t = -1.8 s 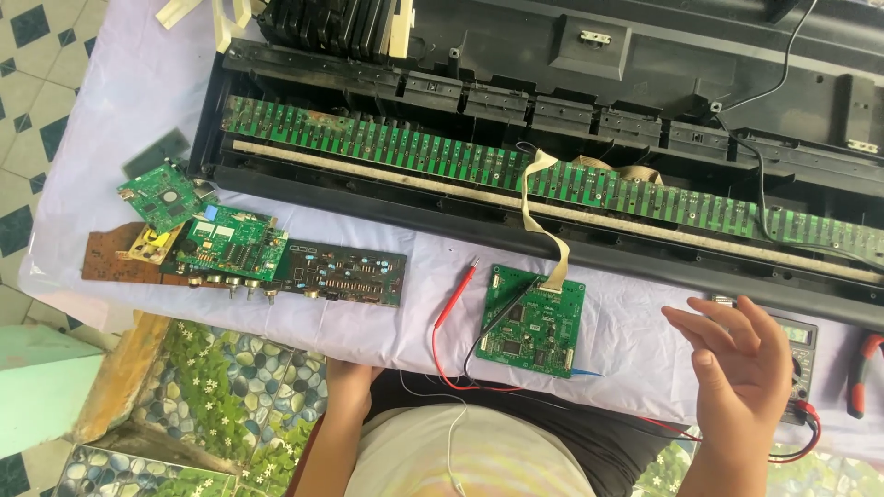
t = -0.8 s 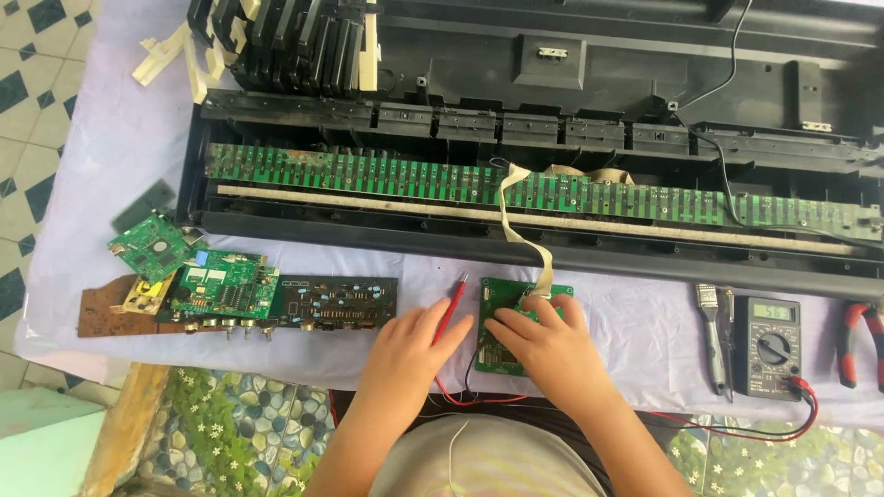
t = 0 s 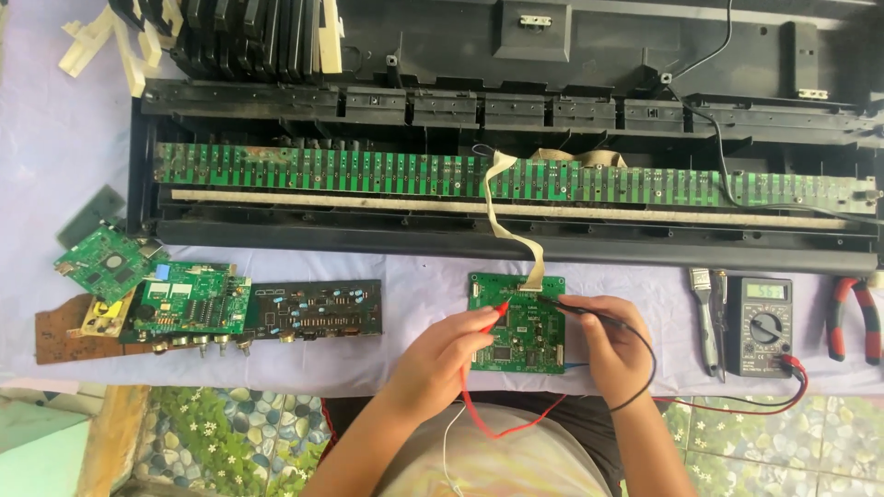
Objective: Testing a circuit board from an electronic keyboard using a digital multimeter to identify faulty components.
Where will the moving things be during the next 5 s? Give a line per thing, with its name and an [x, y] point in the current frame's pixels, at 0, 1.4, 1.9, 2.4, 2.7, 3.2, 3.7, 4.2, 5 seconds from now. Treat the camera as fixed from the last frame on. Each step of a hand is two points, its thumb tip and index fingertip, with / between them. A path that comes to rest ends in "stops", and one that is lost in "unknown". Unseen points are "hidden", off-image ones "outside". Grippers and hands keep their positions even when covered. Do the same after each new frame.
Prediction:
left hand: [473, 347]/[488, 337] [486, 326]/[505, 330] [492, 324]/[509, 332] [491, 327]/[511, 334] [492, 326]/[511, 333] [490, 329]/[505, 328] [496, 331]/[507, 332] [497, 335]/[505, 341] [504, 338]/[517, 333]
right hand: [588, 316]/[583, 307] [599, 319]/[593, 316] [577, 320]/[569, 314] [574, 324]/[571, 313] [587, 319]/[580, 311] [583, 329]/[575, 317] [592, 325]/[581, 312] [595, 321]/[585, 314] [593, 316]/[599, 298]

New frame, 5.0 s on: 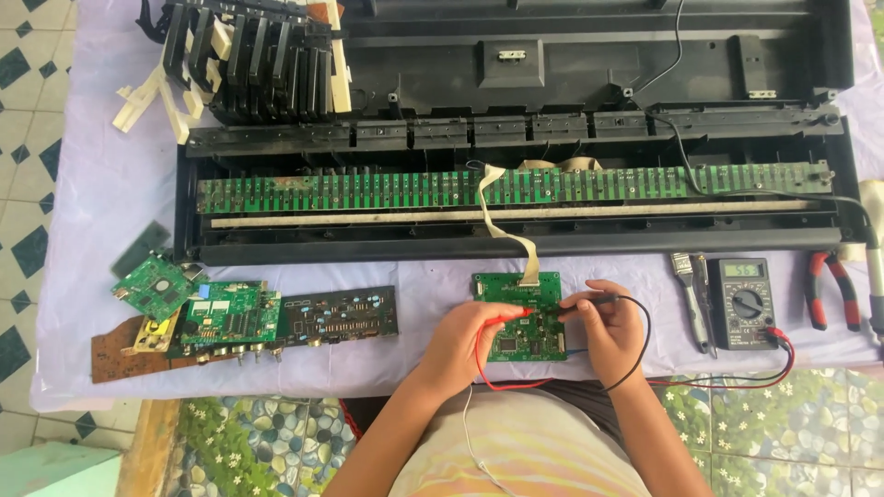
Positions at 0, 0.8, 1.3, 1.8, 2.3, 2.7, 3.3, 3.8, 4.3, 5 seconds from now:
red multimeter probe: [507, 318] [512, 315] [513, 316] [516, 319] [518, 322] stops
right hand: [585, 302]/[589, 287] [588, 299]/[584, 284] [585, 303]/[581, 291] [583, 306]/[578, 296] [586, 304]/[580, 291] [586, 303]/[582, 291] [588, 302]/[582, 291] [580, 308]/[573, 299] [577, 311]/[569, 301] [574, 310]/[566, 302]

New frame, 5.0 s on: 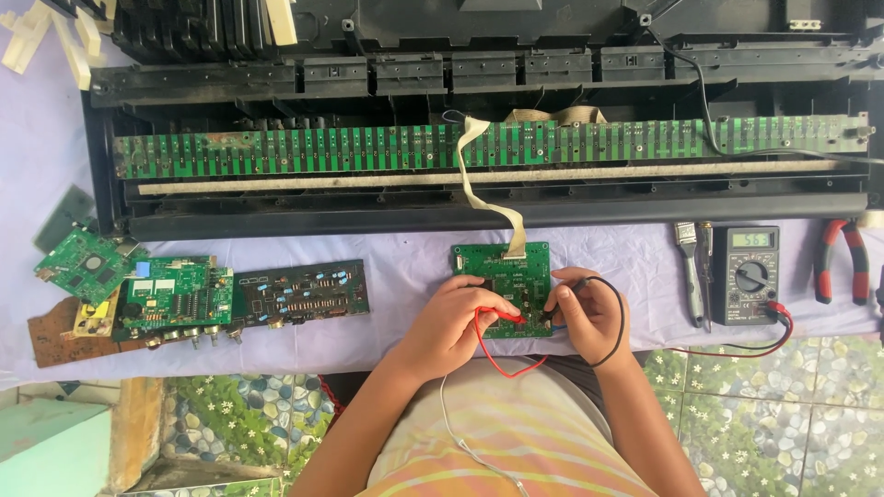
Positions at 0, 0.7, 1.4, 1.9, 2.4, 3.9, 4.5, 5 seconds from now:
right hand: [564, 288]/[555, 278] [566, 290]/[558, 273] [566, 288]/[558, 268] [561, 291]/[553, 272] [561, 293]/[554, 278] [582, 276]/[572, 276] [571, 280]/[564, 280] [592, 276]/[581, 270]

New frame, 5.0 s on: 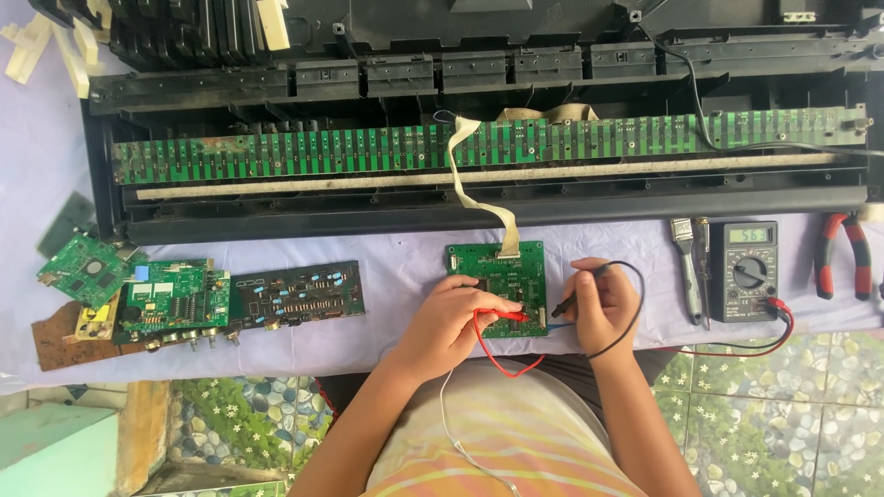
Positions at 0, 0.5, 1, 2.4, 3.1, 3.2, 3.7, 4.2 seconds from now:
red multimeter probe: [506, 315] [505, 313] [504, 312] [503, 312] [502, 316] [504, 324] [503, 323] [468, 323]
left hand: [496, 312]/[506, 313] [496, 311]/[505, 312] [496, 311]/[503, 313] [494, 308]/[501, 309] [496, 312]/[501, 311] [494, 315]/[513, 316] [489, 319]/[510, 321] [464, 323]/[480, 320]
right hand: [584, 273]/[575, 267] [568, 276]/[566, 261] [587, 272]/[577, 260] [580, 270]/[575, 259] [583, 273]/[576, 263] [579, 275]/[568, 281] [585, 278]/[572, 265] [583, 280]/[597, 238]

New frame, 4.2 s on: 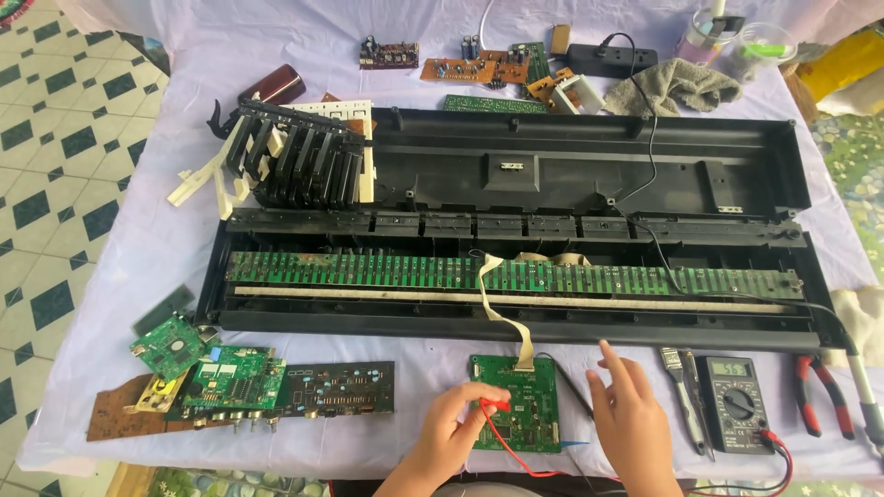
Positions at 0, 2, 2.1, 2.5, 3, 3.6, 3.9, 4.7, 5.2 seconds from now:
red multimeter probe: [493, 403] [579, 381] [578, 381] [577, 381] [573, 380] [575, 394] [508, 435] [549, 379] [552, 378]
black multimeter probe: [576, 393] [576, 387] [575, 388] [574, 387] [577, 390] [585, 408] [563, 401] [494, 379] [489, 381]
right hand: [588, 385]/[596, 350] [608, 377]/[604, 360] [607, 377]/[603, 360] [606, 377]/[601, 361] [574, 390]/[577, 372] [575, 409]/[575, 403] [519, 434]/[519, 432] [539, 379]/[531, 373] [546, 376]/[537, 370]

